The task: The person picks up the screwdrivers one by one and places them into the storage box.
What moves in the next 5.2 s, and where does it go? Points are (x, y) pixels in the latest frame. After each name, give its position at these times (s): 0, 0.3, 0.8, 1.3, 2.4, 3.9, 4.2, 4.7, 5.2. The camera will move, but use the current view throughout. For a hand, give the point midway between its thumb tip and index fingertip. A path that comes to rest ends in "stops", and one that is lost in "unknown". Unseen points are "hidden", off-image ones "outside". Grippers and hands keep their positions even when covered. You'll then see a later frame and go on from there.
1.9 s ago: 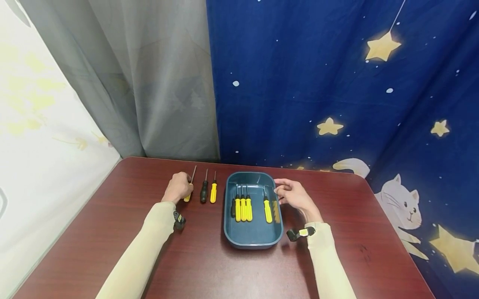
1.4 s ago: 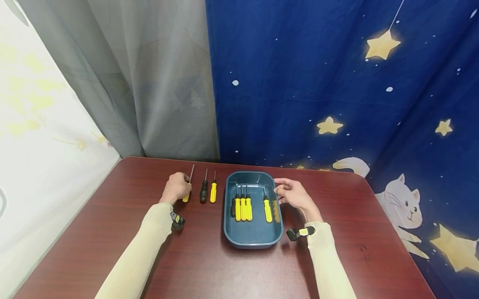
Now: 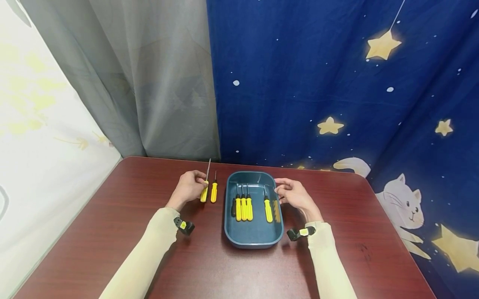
long screwdriver with yellow handle: (206, 187) (210, 186) (217, 186) (225, 187) (246, 194) (263, 213) (263, 216) stops
left hand: (202, 182) (206, 180) (213, 180) (222, 181) (242, 191) (259, 206) (260, 209) stops

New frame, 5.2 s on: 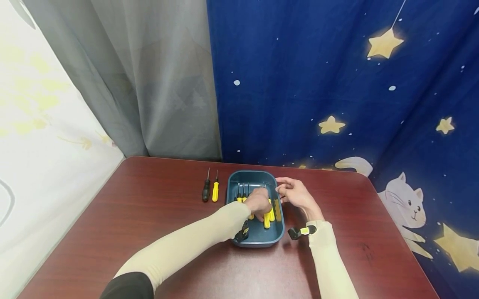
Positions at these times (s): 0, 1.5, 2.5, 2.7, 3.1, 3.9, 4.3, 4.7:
left hand: (264, 210) (263, 184) (227, 167) (220, 167) (211, 169) (204, 180) stops

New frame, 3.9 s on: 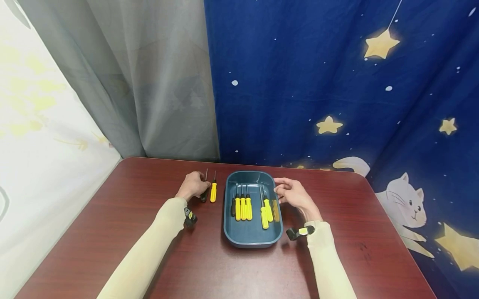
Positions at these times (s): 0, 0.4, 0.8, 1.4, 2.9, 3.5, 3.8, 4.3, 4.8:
screwdriver with black handle: (205, 189) (205, 188) (205, 189) (202, 189) (214, 181) (224, 183) (230, 184) (242, 190) (250, 197)
left hand: (202, 181) (201, 182) (201, 183) (199, 183) (211, 175) (221, 176) (228, 178) (239, 184) (247, 194)

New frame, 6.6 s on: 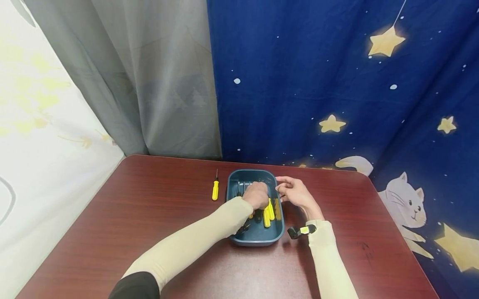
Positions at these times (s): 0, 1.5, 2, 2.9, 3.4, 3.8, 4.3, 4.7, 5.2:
short yellow screwdriver with black collar: (216, 186) (216, 186) (216, 186) (216, 186) (214, 190) (214, 187) (213, 185) (216, 181) (228, 182)
left hand: (261, 202) (259, 178) (241, 165) (215, 170) (215, 185) (211, 188) (211, 181) (213, 176) (225, 176)

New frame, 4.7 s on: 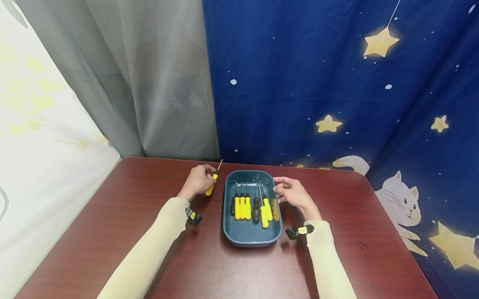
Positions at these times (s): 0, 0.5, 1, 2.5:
short yellow screwdriver with black collar: (214, 179) (225, 179) (240, 186) (251, 232)
left hand: (211, 177) (222, 177) (235, 186) (246, 232)

